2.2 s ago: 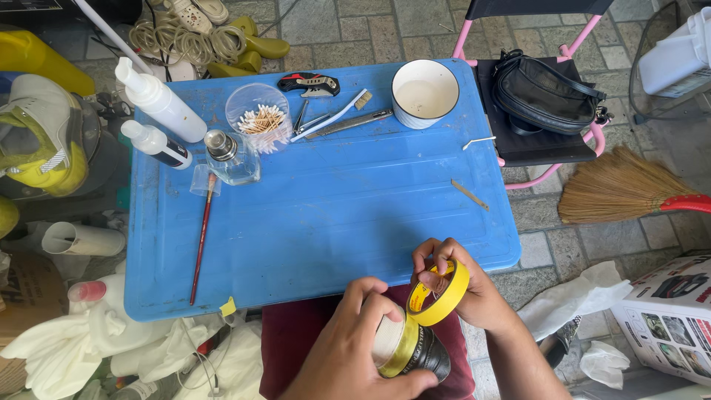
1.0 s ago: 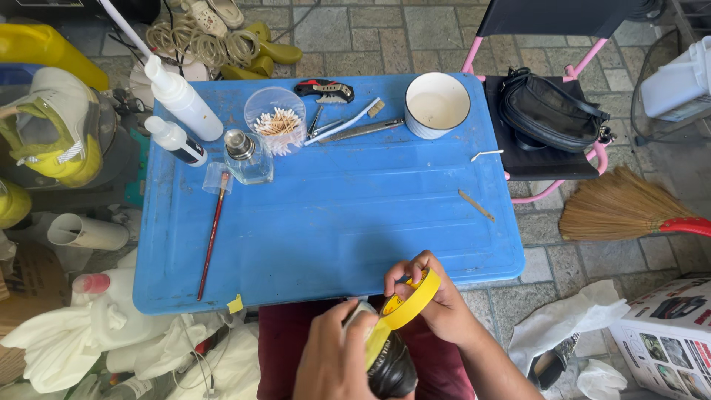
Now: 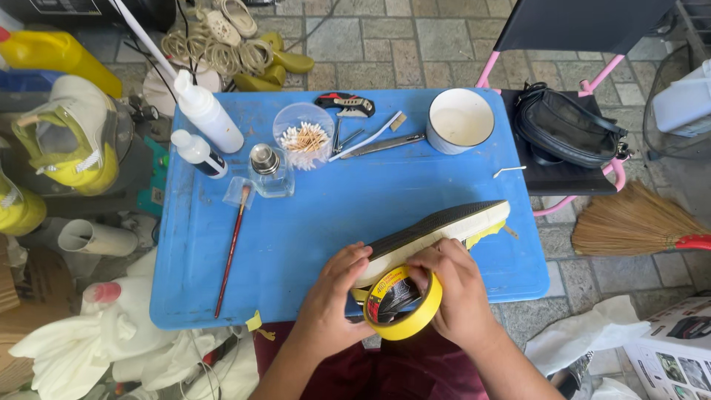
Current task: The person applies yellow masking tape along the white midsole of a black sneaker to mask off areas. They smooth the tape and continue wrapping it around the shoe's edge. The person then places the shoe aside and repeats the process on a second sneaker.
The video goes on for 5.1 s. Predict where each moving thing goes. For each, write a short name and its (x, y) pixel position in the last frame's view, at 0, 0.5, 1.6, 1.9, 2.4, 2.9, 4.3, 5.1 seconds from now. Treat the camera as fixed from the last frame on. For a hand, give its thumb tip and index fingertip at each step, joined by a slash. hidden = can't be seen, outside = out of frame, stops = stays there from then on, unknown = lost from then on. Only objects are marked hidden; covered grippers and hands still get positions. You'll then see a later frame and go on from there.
black sneaker with white midsole: (428, 247) (441, 244) (466, 222) stops
roll of yellow masking tape: (402, 302) (432, 319) (488, 300) (489, 298) (490, 295) (488, 289) (481, 282) (496, 267)
left hand: (389, 318)/(366, 261) (387, 319)/(390, 269) (431, 307)/(443, 268) (432, 306)/(442, 268) (433, 307)/(442, 269) (440, 303)/(441, 270) (435, 297)/(439, 266) (471, 305)/(433, 235)
right hand: (411, 270)/(416, 260) (428, 285)/(452, 276) (478, 267)/(497, 264) (481, 262)/(499, 260) (482, 263)/(500, 258) (480, 261)/(495, 254) (474, 249)/(489, 245) (486, 243)/(502, 231)

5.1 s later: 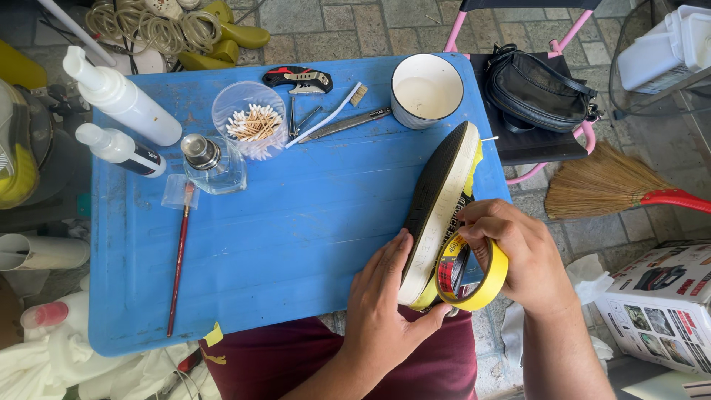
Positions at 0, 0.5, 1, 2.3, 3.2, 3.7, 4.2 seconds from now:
black sneaker with white midsole: (442, 217) (439, 212) (439, 211) (441, 208) (380, 252) (373, 251) (390, 255)
roll of yellow masking tape: (471, 271) (464, 258) (468, 256) (466, 251) (375, 299) (390, 299) (417, 310)
left hand: (446, 309)/(402, 236) (438, 298)/(401, 234) (433, 290)/(404, 237) (468, 311)/(400, 227) (342, 326)/(333, 236) (349, 316)/(323, 245) (359, 319)/(341, 254)
right hand: (460, 243)/(477, 230) (456, 236)/(470, 216) (463, 234)/(476, 218) (453, 215)/(463, 202) (377, 301)/(383, 268) (381, 279)/(409, 273) (413, 274)/(448, 281)

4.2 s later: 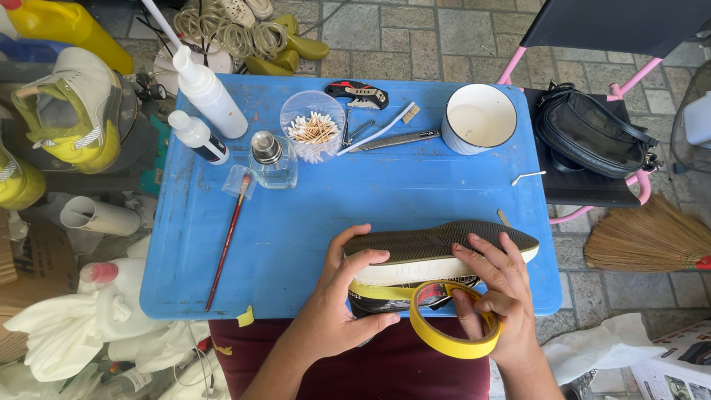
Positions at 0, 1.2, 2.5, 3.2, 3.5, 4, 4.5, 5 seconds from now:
black sneaker with white midsole: (433, 262) (438, 265) (437, 264) (443, 264) stops
roll of yellow masking tape: (454, 319) (454, 321) (452, 319) (457, 325) (460, 321) (469, 315) (468, 315) (460, 322)
left hand: (395, 319)/(386, 255) (395, 297)/(385, 262) (391, 295)/(384, 261) (408, 300)/(384, 257) (409, 294)/(386, 257) (405, 292)/(383, 257) (410, 288)/(387, 251) (409, 284)/(385, 249)
right hand: (454, 284)/(490, 295) (464, 284)/(494, 302) (464, 285)/(485, 307) (461, 287)/(492, 296) (467, 298)/(486, 295) (474, 295)/(491, 290) (480, 287)/(490, 290) (452, 307)/(460, 290)

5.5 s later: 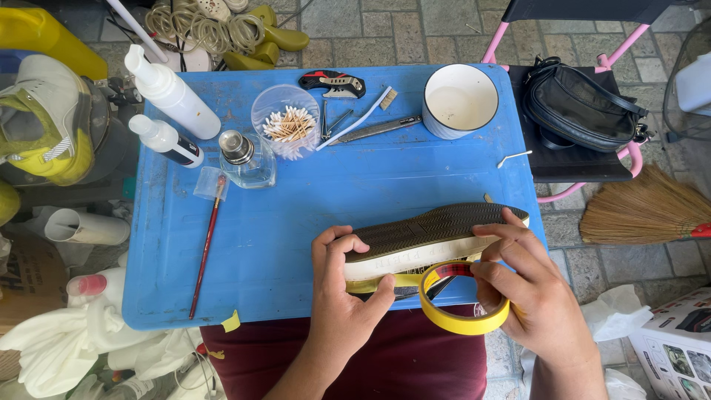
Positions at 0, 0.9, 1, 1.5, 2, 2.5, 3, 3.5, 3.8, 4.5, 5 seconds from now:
roll of yellow masking tape: (463, 298) (464, 297) (465, 297) (462, 298) (460, 300) (460, 305) (471, 301) (471, 300) (474, 300) (483, 299) (484, 298)
left hand: (388, 277)/(365, 245) (394, 277)/(362, 243) (396, 277)/(363, 241) (403, 271)/(362, 243) (405, 276)/(390, 240) (406, 269)/(388, 241) (409, 269)/(385, 241) (407, 271)/(391, 237) (422, 271)/(414, 237) (420, 265)/(409, 237) (429, 271)/(409, 237)
right hand: (467, 290)/(473, 273) (475, 283)/(476, 271) (474, 284)/(475, 270) (470, 283)/(474, 267) (470, 282)/(460, 260) (458, 283)/(467, 271) (480, 271)/(491, 277) (481, 273)/(487, 274) (474, 270)/(475, 257) (480, 270)/(496, 271) (484, 270)/(499, 271)

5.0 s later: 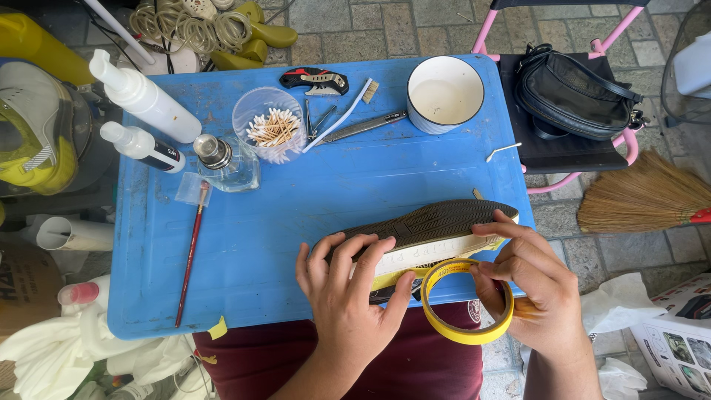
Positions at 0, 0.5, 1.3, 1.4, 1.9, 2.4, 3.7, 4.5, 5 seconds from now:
roll of yellow masking tape: (467, 301) (467, 300) (472, 300) (473, 299) (481, 294) (483, 287) (494, 290) (489, 288) (488, 287)
left hand: (412, 274)/(390, 241) (410, 270)/(389, 240) (421, 270)/(393, 242) (420, 270)/(391, 242) (420, 262)/(390, 238) (428, 260)/(416, 231) (425, 260)/(414, 234) (437, 265)/(415, 234) (443, 255)/(414, 231)
right hand: (467, 272)/(482, 274) (470, 269)/(484, 274) (482, 267)/(496, 279) (482, 267)/(497, 279) (492, 268)/(511, 277) (499, 255)/(510, 261) (492, 259)/(513, 263) (495, 259)/(514, 266) (494, 259)/(515, 270)

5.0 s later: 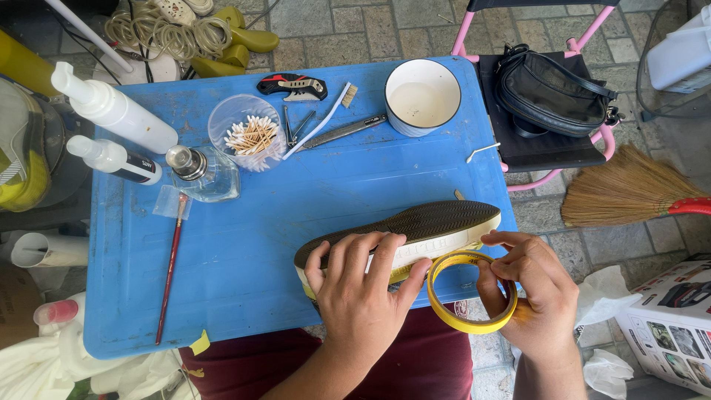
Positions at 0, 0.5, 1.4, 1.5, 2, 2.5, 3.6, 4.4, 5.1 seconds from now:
roll of yellow masking tape: (472, 291) (472, 286) (480, 277) (482, 277) (489, 270) (476, 273) (511, 233) (482, 140) (488, 142)
left hand: (427, 261)/(396, 237) (427, 254)/(410, 225) (435, 250)/(411, 221) (435, 248)/(411, 221) (443, 245)/(411, 221) (443, 237)/(420, 211) (436, 235)/(409, 206) (437, 240)/(406, 205) (433, 257)/(413, 202)
right hand: (478, 263)/(498, 274) (476, 257)/(495, 268) (489, 250)/(504, 261) (490, 250)/(505, 259) (495, 250)/(512, 254) (444, 306)/(455, 270) (476, 264)/(484, 252) (493, 172)/(487, 150) (436, 245)/(448, 232)

